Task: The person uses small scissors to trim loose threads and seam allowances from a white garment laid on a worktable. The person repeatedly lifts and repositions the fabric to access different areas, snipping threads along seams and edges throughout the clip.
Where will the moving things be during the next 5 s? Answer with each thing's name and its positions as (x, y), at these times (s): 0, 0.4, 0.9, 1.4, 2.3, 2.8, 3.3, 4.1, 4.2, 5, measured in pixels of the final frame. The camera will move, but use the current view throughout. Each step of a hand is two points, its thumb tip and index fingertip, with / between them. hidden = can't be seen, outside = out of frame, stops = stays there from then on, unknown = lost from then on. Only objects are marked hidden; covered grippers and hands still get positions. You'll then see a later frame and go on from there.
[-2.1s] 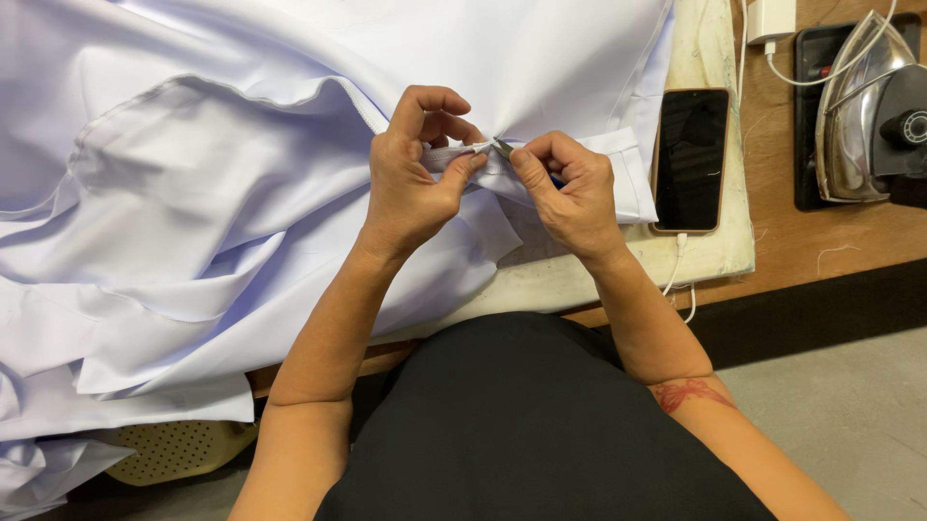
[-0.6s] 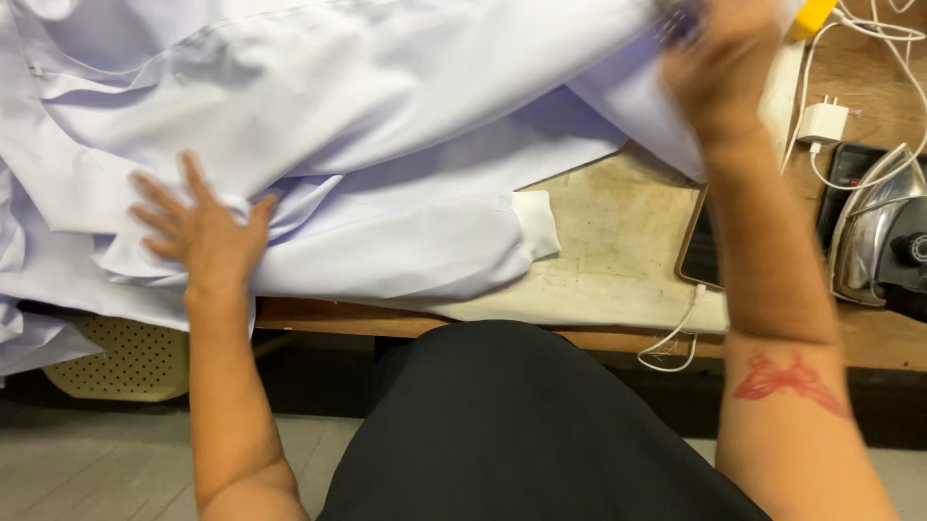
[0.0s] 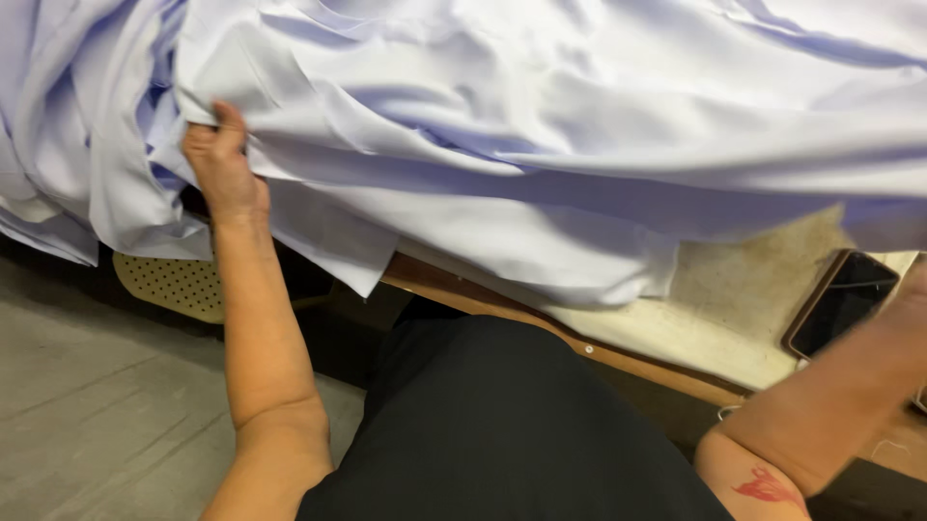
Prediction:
white garment: (507, 123) (502, 107) (513, 127) (521, 157) (577, 193) (554, 201) (552, 205) (563, 215) stops
small blue thread scissors: (830, 193) (811, 219) (792, 246) (806, 326) (685, 167) (654, 177) (652, 179) (658, 166) stops
left hand: (234, 104)/(243, 128) outside/(129, 39) (205, 81)/(219, 65) (356, 106)/(342, 77) (643, 118)/(635, 124) (644, 126)/(638, 131) (641, 125)/(634, 131) (646, 118)/(637, 125) stops

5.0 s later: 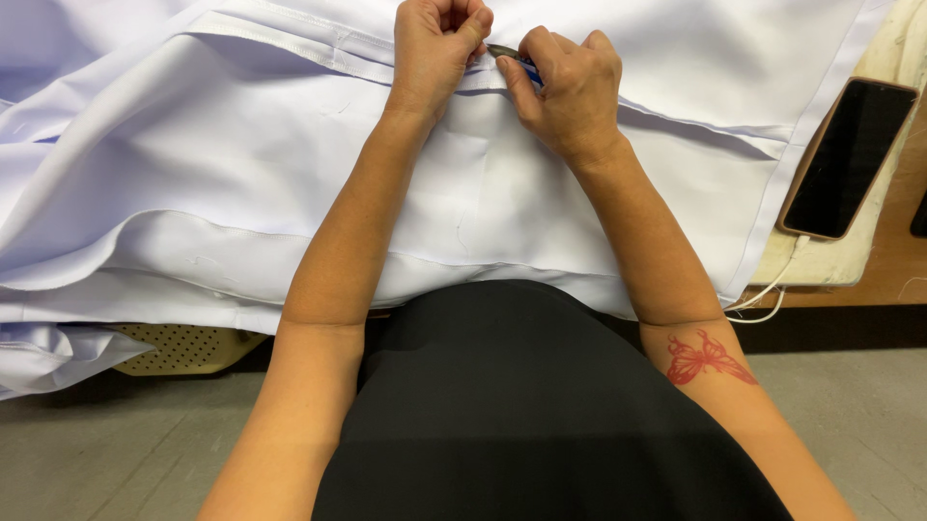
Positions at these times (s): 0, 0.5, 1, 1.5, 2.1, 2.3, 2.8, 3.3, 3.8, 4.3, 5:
white garment: (442, 159) (441, 161) (434, 160) (435, 159) (437, 162) (429, 161) (445, 166) (439, 159) (366, 127) (374, 141) (364, 142)
small blue thread scissors: (520, 62) (549, 50) (517, 74) (528, 77) (513, 76) (573, 57) (561, 96) (545, 97) (577, 58) (380, 19) (373, 36)
left hand: (493, 7)/(487, 26) (498, 51)/(483, 43) (476, 36)/(471, 44) (476, 67)/(477, 58) (473, 46)/(474, 53) (476, 90)/(480, 86) (517, 49)/(508, 53) (520, 62)/(511, 69) (554, 48)/(556, 44) (337, 19)/(321, 21) (336, 7)/(322, 15)
right hand: (503, 57)/(530, 70) (528, 39)/(547, 54) (500, 70)/(526, 74) (509, 72)/(533, 81) (495, 67)/(520, 80) (556, 42)/(571, 55) (546, 85)/(560, 94) (522, 80)/(540, 96) (578, 61)/(582, 73) (391, 32)/(401, 38) (355, 38)/(384, 39)

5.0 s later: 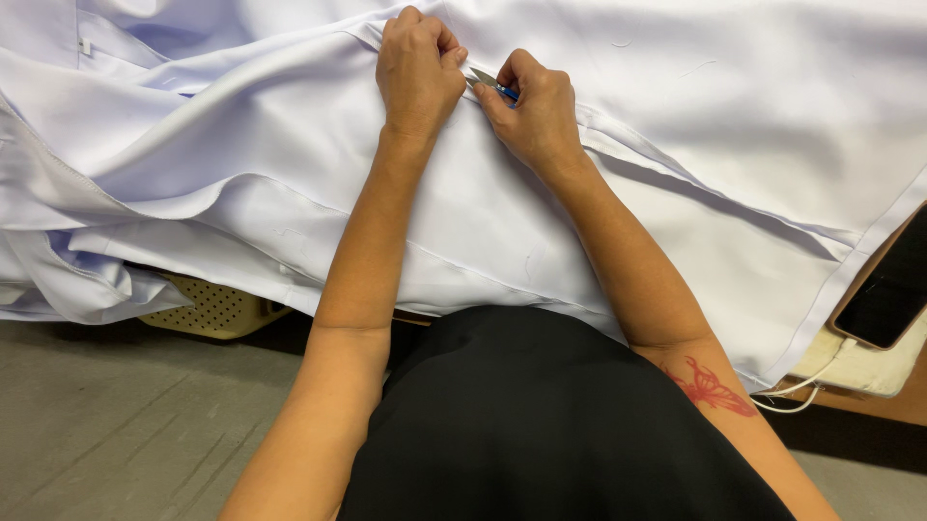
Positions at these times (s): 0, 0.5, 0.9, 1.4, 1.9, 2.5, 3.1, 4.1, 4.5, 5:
white garment: (456, 174) (459, 171) (461, 172) (459, 173) (464, 171) (464, 175) (524, 199) (515, 208) (512, 207) (487, 188)
small blue thread scissors: (495, 87) (490, 80) (498, 77) (516, 61) (499, 77) (511, 62) (860, 216) (608, 139) (657, 96) (625, 129)
left hand: (463, 52)/(450, 58) (456, 46)/(447, 53) (456, 49)/(447, 50) (464, 72)/(453, 69) (444, 65)/(449, 66) (429, 46)/(426, 52) (285, 61)/(283, 64) (565, 129)/(563, 135) (568, 121)/(576, 115) (602, 133)/(609, 139)
right hand: (479, 85)/(504, 91) (474, 75)/(495, 86) (485, 76)/(508, 83) (500, 51)/(516, 68) (483, 78)/(506, 80) (510, 58)/(522, 70) (846, 220)/(852, 216) (593, 143)/(605, 138) (626, 101)/(627, 118) (637, 134)/(631, 137)

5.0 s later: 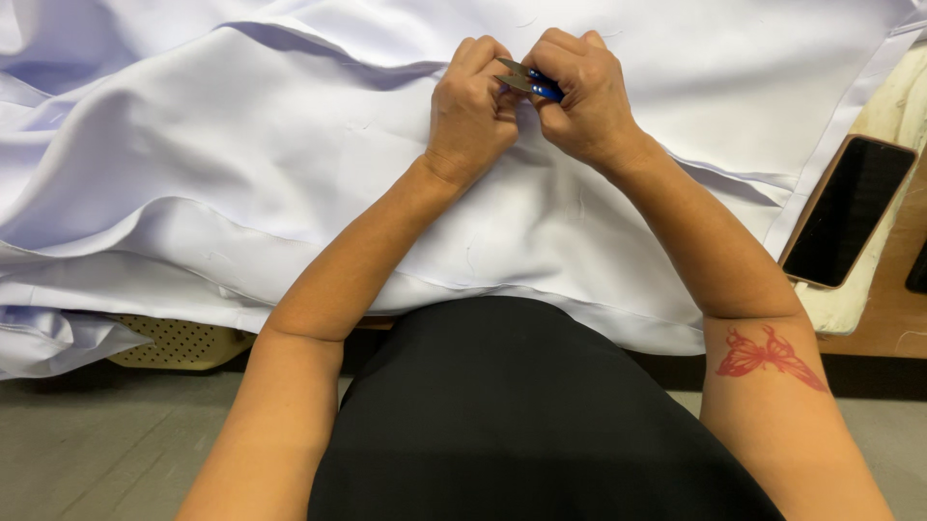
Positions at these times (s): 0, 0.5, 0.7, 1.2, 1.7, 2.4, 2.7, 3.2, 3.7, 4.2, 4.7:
white garment: (406, 159) (444, 181) (443, 183) (438, 179) (351, 108) (362, 143) (360, 144) (337, 131) (340, 129) (427, 120) (443, 145)
small blue thread scissors: (532, 81) (541, 107) (532, 103) (525, 110) (653, 167) (787, 21) (534, 90) (446, 85) (488, 104) (718, 224) (768, 222)
left hand: (512, 90)/(518, 94) (501, 79)/(492, 81) (502, 81)/(492, 85) (476, 70)/(475, 77) (404, 172)/(426, 176) (366, 15)/(374, 26) (379, 49)/(398, 58) (361, 55)/(390, 65) (364, 55)/(383, 61) (378, 92)/(370, 42) (525, 217)/(537, 184)
right hand: (545, 85)/(538, 89) (525, 110)/(547, 110) (518, 102)/(542, 109) (512, 116)/(536, 116) (632, 178)/(680, 139) (784, 40)/(800, 18) (500, 71)/(509, 64) (419, 65)/(439, 92) (464, 85)/(477, 112) (692, 219)/(745, 209) (762, 237)/(762, 222)

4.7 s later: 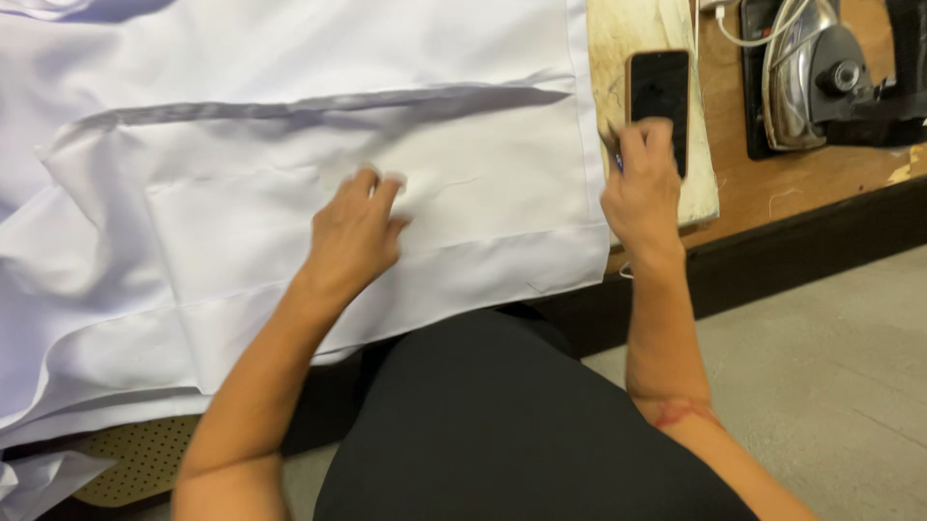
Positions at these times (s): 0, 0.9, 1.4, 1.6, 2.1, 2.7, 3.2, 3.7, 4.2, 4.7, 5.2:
white garment: (290, 188) (315, 169) (280, 223) (280, 223) (280, 223) (282, 192) (271, 202) (316, 130) (392, 68) (327, 182) (332, 185)
small blue thread scissors: (614, 148) outside (533, 113) (504, 170) (320, 208) (554, 212) (544, 198) (488, 153) (442, 111) (593, 134) (621, 110)
left hand: (400, 224)/(396, 190) (374, 309)/(370, 294) (420, 197)/(398, 169) (417, 195)/(426, 189) (171, 448)/(166, 452) (273, 288)/(259, 260) (311, 185)/(308, 193) (414, 90)/(416, 86) (420, 112)/(414, 115) (302, 239)/(293, 198) (249, 239)/(260, 225)
right hand: (615, 162)/(609, 149) outside unknown

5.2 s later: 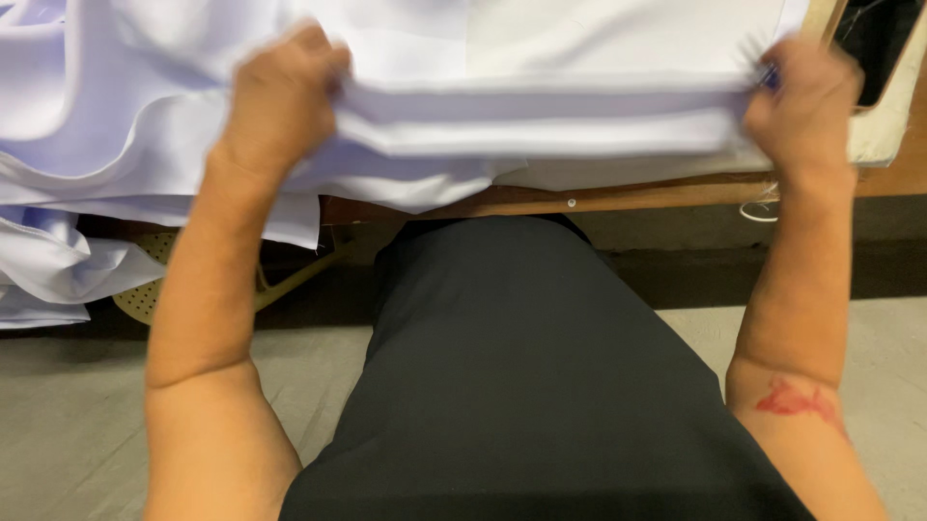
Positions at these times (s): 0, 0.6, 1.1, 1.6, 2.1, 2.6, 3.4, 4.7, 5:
white garment: (420, 87) (415, 91) (456, 87) (392, 94) (344, 99) (319, 120) (355, 102) (457, 90) (439, 82)
small blue thread scissors: (762, 67) (758, 126) (646, 120) (500, 111) (413, 75) (339, 85) (427, 60) (815, 116) (847, 85)
left hand: (338, 112)/(353, 99) (391, 177)/(392, 160) (446, 36)/(440, 44) (326, 115)/(329, 94) (289, 116)/(288, 106) (282, 96)/(276, 103) (319, 100)/(306, 109) (240, 179)/(209, 145) (430, 139)/(447, 134)
right hand: (769, 86)/(766, 81) (762, 134)/(742, 109) (635, 105)/(624, 108) (494, 111)/(488, 77) (400, 88)/(410, 63) (332, 99)/(350, 81) (413, 66)/(435, 60) (784, 106)/(780, 112) (809, 89)/(803, 93)

